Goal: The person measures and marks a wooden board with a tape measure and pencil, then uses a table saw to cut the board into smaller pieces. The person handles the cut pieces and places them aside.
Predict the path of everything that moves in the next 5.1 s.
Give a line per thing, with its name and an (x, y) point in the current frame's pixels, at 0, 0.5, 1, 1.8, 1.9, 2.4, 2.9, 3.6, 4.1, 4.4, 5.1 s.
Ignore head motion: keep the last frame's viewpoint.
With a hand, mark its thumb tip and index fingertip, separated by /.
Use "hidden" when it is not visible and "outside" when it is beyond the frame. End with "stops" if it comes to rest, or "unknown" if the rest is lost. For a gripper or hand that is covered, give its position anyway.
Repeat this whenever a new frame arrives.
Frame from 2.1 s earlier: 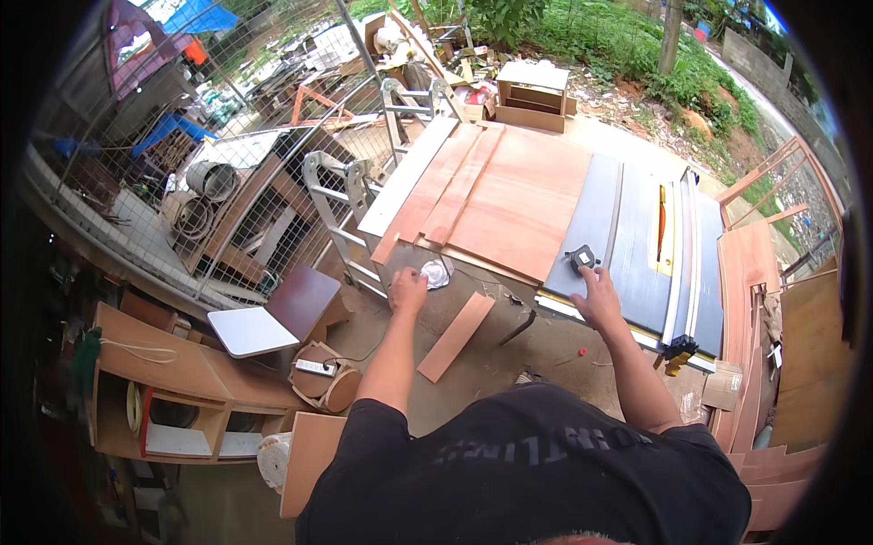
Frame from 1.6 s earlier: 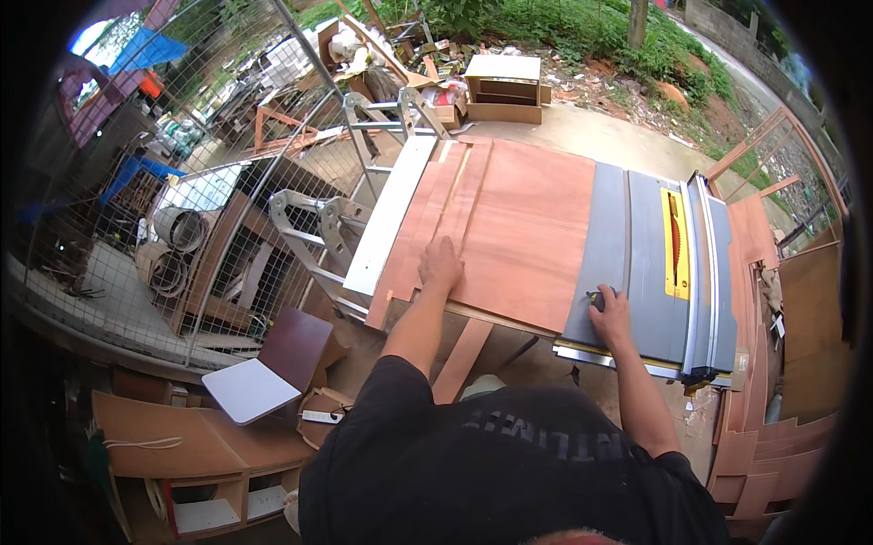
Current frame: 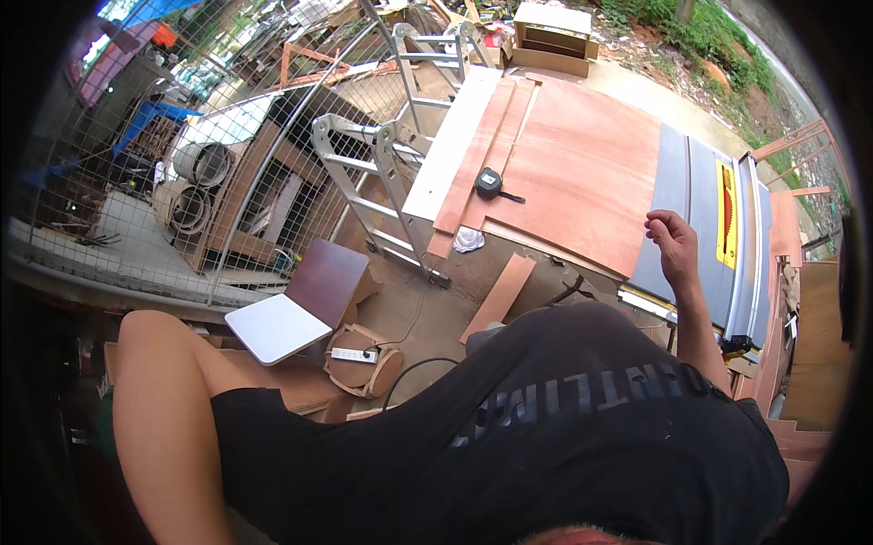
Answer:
black and yellow tape measure: (488, 183) (488, 183) (488, 183) (488, 183) (488, 183) (488, 183) (488, 183) (488, 179) (578, 200) (678, 275) (674, 226)
large reddish plywood sheet: (578, 177) (587, 164) (583, 173) (582, 175) (582, 176) (600, 165) (611, 204) (606, 216) (619, 188) stops
left hand: outside (467, 94)/(542, 104) (522, 239)/(505, 214) (520, 243)/(511, 216) (522, 242)/(513, 216) (547, 199)/(522, 189) (537, 219)/(518, 213) (483, 196)/(478, 169) (561, 225)/(577, 192) (657, 297)/(679, 257) (665, 225)/(656, 221)
right hand: (652, 221)/(647, 216) (623, 258)/(638, 253) (605, 256)/(632, 265) (601, 273)/(626, 254) (607, 273)/(626, 251) (642, 253)/(657, 256) (655, 306)/(657, 309) (635, 326)/(640, 326) (649, 273)/(647, 280) (673, 266)/(664, 265) (718, 258)/(715, 262)

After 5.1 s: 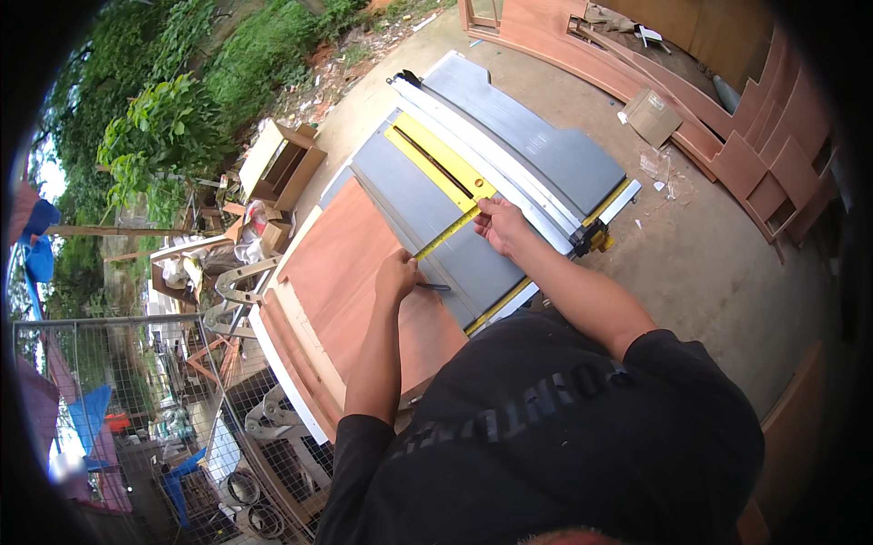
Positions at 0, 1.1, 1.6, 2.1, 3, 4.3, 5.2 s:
black and yellow tape measure: (408, 266) (414, 238) (414, 233) (430, 290) (342, 396) (336, 393) (336, 393)
large reddish plywood sheet: (357, 279) (357, 279) (357, 279) (357, 279) (357, 279) (468, 332) (373, 296)
left hand: (413, 262)/(410, 264) (412, 242)/(410, 241) (413, 237)/(409, 235) (436, 282)/(436, 286) (349, 378)/(336, 376) (451, 404)/(439, 403) (410, 371)/(374, 341)
right hand: (478, 201)/(482, 205) (500, 236)/(497, 234) (502, 233)/(498, 233) (507, 211)/(499, 204) (417, 356)/(413, 331) (586, 367)/(584, 365) (502, 371)/(495, 342)

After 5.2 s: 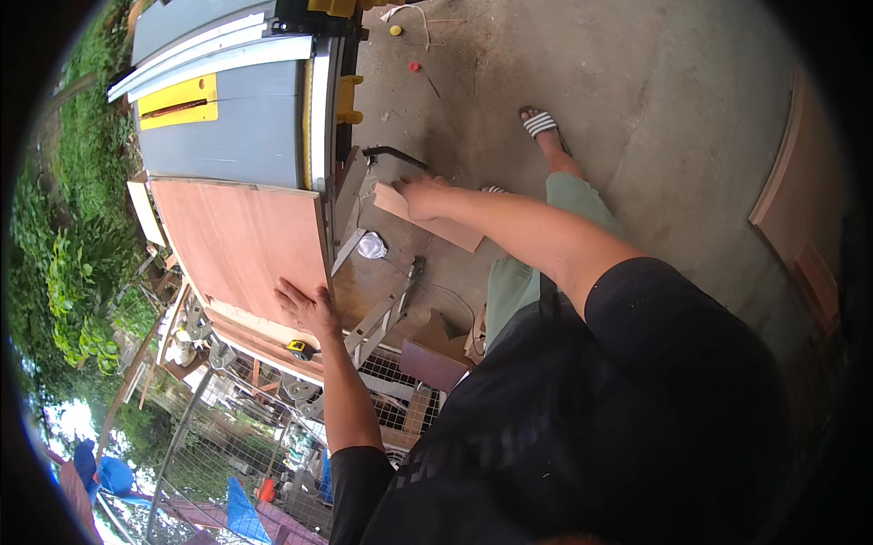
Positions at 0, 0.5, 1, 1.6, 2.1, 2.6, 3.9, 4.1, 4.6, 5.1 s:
large reddish plywood sheet: (245, 245) (231, 237) (233, 234) (233, 237) (250, 230) (246, 229) (355, 174) (351, 164) (344, 151) (334, 157)
left hand: (320, 285)/(278, 281) (296, 287)/(259, 278) (303, 281)/(263, 276) (302, 280)/(264, 275) (318, 259)/(280, 262) (297, 271)/(277, 285) (361, 235)/(325, 249) (349, 221)/(314, 237) (341, 219)/(304, 233) (337, 223)/(303, 238)
right hand: (422, 208)/(397, 182) (351, 216)/(333, 179) (345, 208)/(329, 179) (329, 203)/(324, 166) (394, 188)/(396, 179) (316, 222)/(339, 204) (535, 154)/(524, 149) (523, 147)/(514, 143) (532, 183)/(540, 145) (496, 185)/(460, 201)

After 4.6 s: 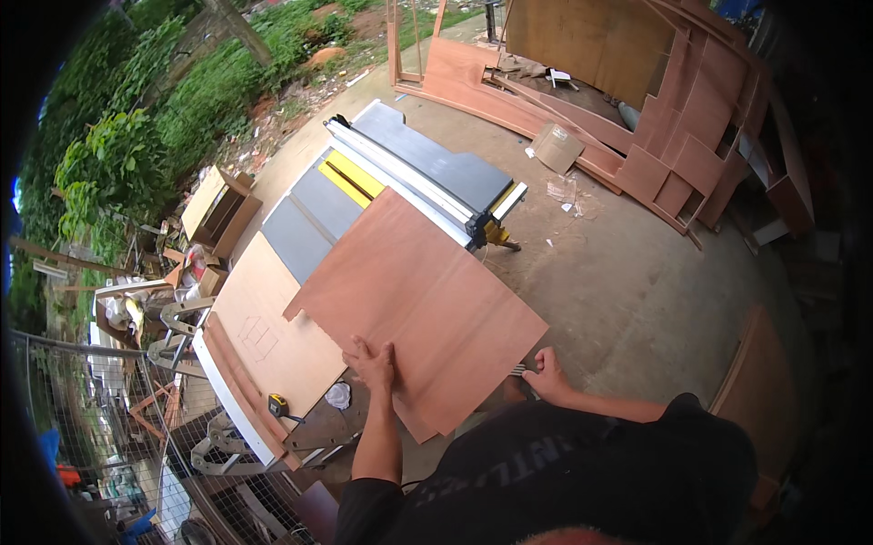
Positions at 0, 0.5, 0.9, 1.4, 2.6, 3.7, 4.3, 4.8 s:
large reddish plywood sheet: (416, 307) (414, 305) (420, 315) (417, 308) (403, 296) (372, 266) (365, 259) (361, 259)
left hand: (389, 343)/(355, 334) (387, 342)/(354, 336) (374, 322)/(342, 316) (374, 316)/(338, 311) (361, 302)/(328, 300) (334, 268)/(305, 268) (328, 261)/(300, 261) (323, 258)/(296, 257)
right hand: (519, 373)/(530, 356) (491, 375)/(467, 374) (491, 384)/(469, 380) (495, 380)/(470, 374) (487, 381)/(467, 360) (448, 343)/(428, 321) (438, 338)/(420, 314) (435, 333)/(412, 309)

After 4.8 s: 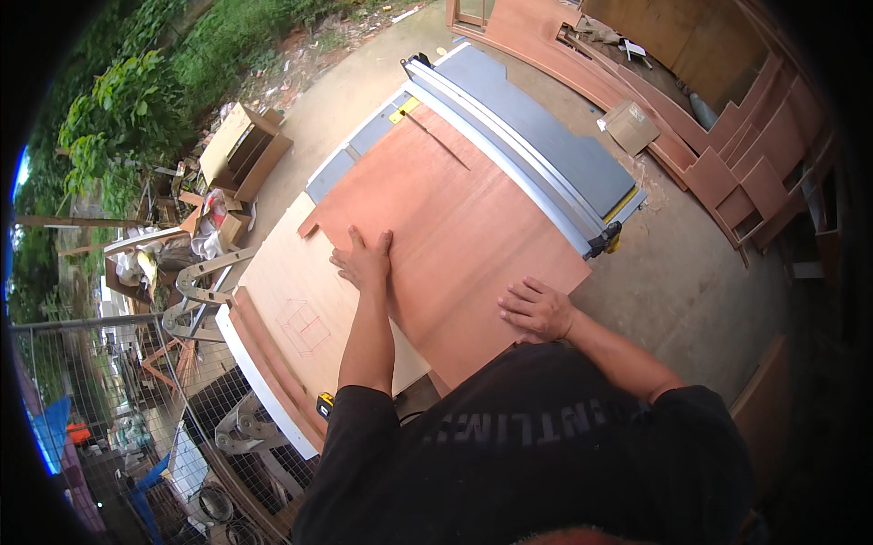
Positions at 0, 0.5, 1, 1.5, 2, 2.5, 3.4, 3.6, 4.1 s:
large reddish plywood sheet: (443, 243) (445, 244) (439, 237) (444, 231) (433, 217) (418, 209) (385, 190) hidden hidden
left hand: (389, 234)/(352, 228) (387, 227)/(348, 224) (465, 277)/(420, 241) (496, 335)/(468, 281) unknown
right hand: (524, 341)/(505, 313) (521, 334)/(504, 306) (517, 328)/(500, 299) (506, 327)/(487, 289) (490, 309)/(471, 274) (479, 291)/(456, 256) (308, 347)/(293, 354) (293, 372)/(277, 381) (290, 382)/(284, 386)

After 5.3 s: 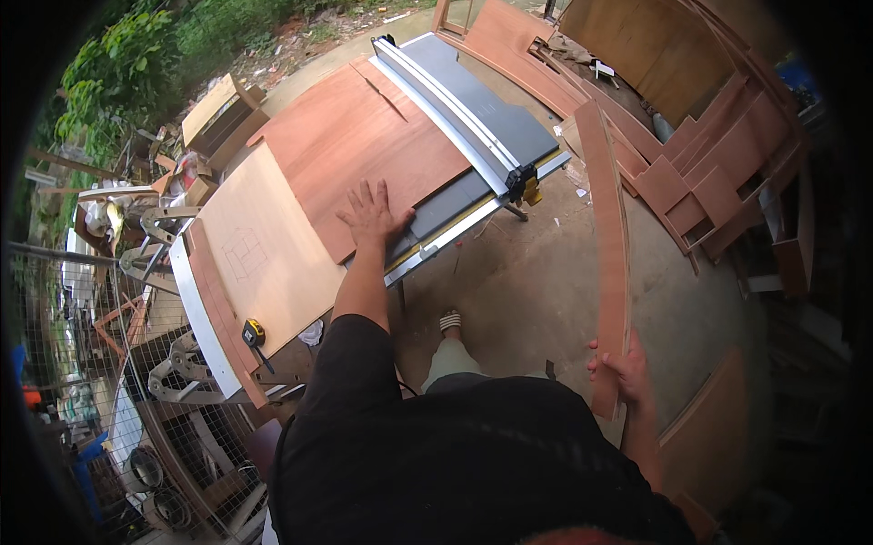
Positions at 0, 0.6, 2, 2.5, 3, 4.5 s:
large reddish plywood sheet: (362, 153) (364, 150) (381, 140) (378, 141) (371, 140) (355, 122)
long narrow plywood strip: (610, 252) (542, 253) (517, 251) (516, 247) (511, 241) (500, 211)
right hand: (605, 358)/(609, 322) (593, 343)/(597, 306) (571, 350)/(569, 323) (568, 346)/(566, 318) (564, 342)/(561, 314) (554, 307)/(552, 277)

